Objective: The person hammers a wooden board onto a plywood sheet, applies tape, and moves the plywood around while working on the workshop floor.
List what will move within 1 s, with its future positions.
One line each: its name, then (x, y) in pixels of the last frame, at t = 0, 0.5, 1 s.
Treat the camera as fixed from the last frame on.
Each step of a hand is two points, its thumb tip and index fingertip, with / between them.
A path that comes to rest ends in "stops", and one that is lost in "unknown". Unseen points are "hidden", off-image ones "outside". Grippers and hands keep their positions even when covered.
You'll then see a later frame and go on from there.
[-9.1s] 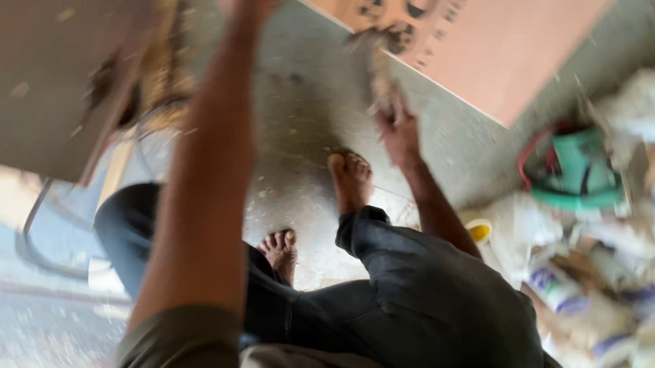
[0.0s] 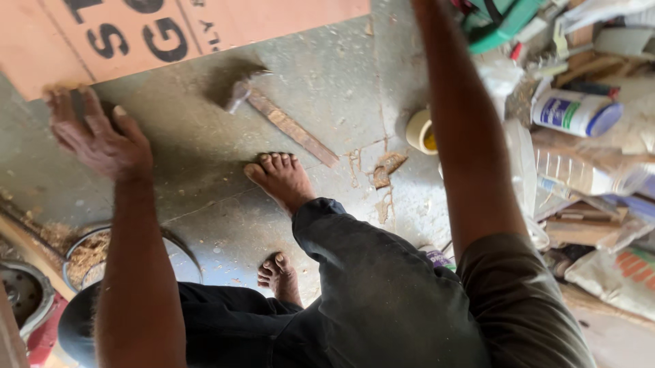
left hand: (109, 91)/(73, 65) (122, 104)/(85, 85) (158, 82)/(126, 77)

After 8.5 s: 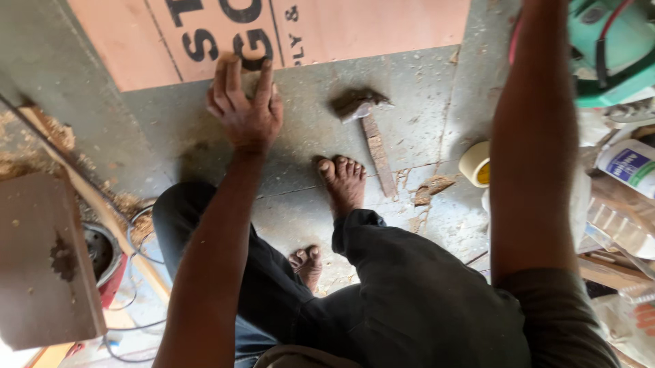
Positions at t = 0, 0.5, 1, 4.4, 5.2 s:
claw hammer with wooden handle: (374, 143) (374, 143) (374, 143) (383, 90) (432, 115)
left hand: (273, 84)/(265, 61) (273, 82)/(264, 57) (293, 94)/(283, 74) (305, 61)/(309, 43) unknown

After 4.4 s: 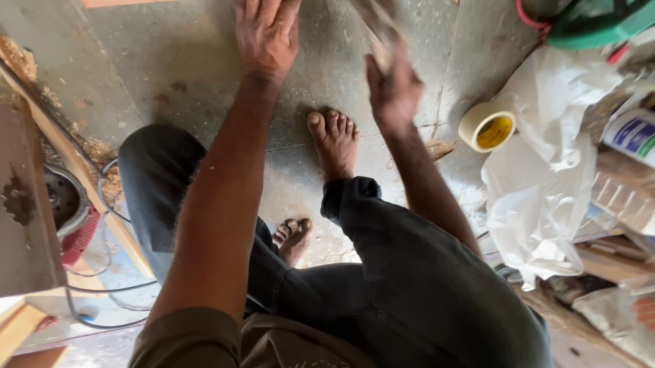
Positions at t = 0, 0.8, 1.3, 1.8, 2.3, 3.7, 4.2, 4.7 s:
claw hammer with wooden handle: (379, 31) (431, 50) (447, 72) (433, 68) (369, 23) (383, 103) stops
plywood sheet with black lettering: (128, 2) (128, 2) (128, 2) (128, 2) (128, 2) outside outside outside
right hand: (369, 55)/(389, 28) (389, 67)/(401, 54) (389, 61)/(399, 61) (386, 64)/(385, 61) (377, 46)/(401, 19) unknown

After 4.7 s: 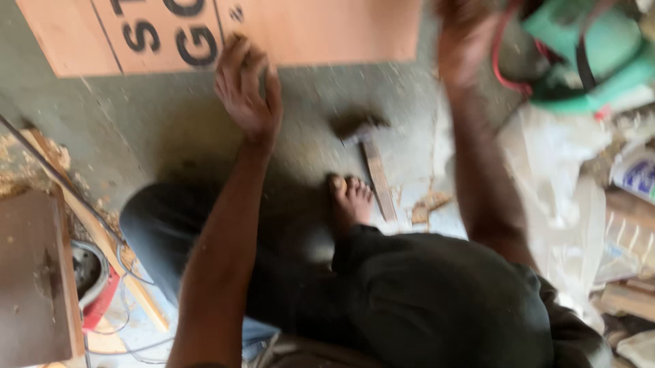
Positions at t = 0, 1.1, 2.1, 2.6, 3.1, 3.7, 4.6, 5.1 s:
claw hammer with wooden handle: (375, 169) (375, 169) (378, 160) (391, 90) (382, 84) (376, 71) (381, 80) (374, 79)
left hand: (277, 64)/(269, 50) (320, 30)/(320, 31) (332, 33)/(332, 36) (331, 38)/(311, 12) (335, 37)/(314, 15) (313, 64)/(311, 51) stops
right hand: (491, 28)/(452, 9) (391, 154)/(390, 146) (375, 187)/(379, 185) (388, 117)/(413, 88) (384, 112)/(402, 78) (383, 95)/(402, 61) (387, 94)/(407, 67) (385, 93)/(396, 76)

